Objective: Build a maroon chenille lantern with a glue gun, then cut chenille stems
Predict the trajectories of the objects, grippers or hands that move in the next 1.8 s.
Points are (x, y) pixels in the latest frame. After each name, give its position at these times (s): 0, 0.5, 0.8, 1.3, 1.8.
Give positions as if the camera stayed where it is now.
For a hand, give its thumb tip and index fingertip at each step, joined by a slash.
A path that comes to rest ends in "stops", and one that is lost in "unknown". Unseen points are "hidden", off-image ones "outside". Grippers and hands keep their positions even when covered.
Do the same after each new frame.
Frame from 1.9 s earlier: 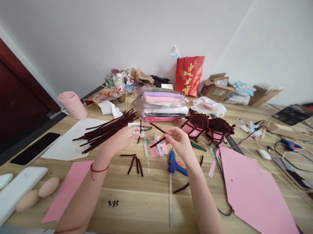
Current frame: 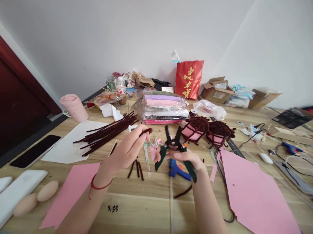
bent maroon chenille stem: (147, 131) (155, 136) (159, 139) (158, 143) (145, 135)
green-handled wire stripper: (173, 148) (163, 152) (167, 150) (167, 153) (190, 144)
left hand: (147, 133)/(150, 139) (151, 137)/(149, 147) (156, 140)/(153, 150) (153, 141)/(153, 152) (143, 136)/(137, 145)
right hand: (173, 156)/(160, 150) (161, 160)/(148, 157) (165, 159)/(152, 153) (163, 167)/(157, 165) (181, 146)/(176, 143)

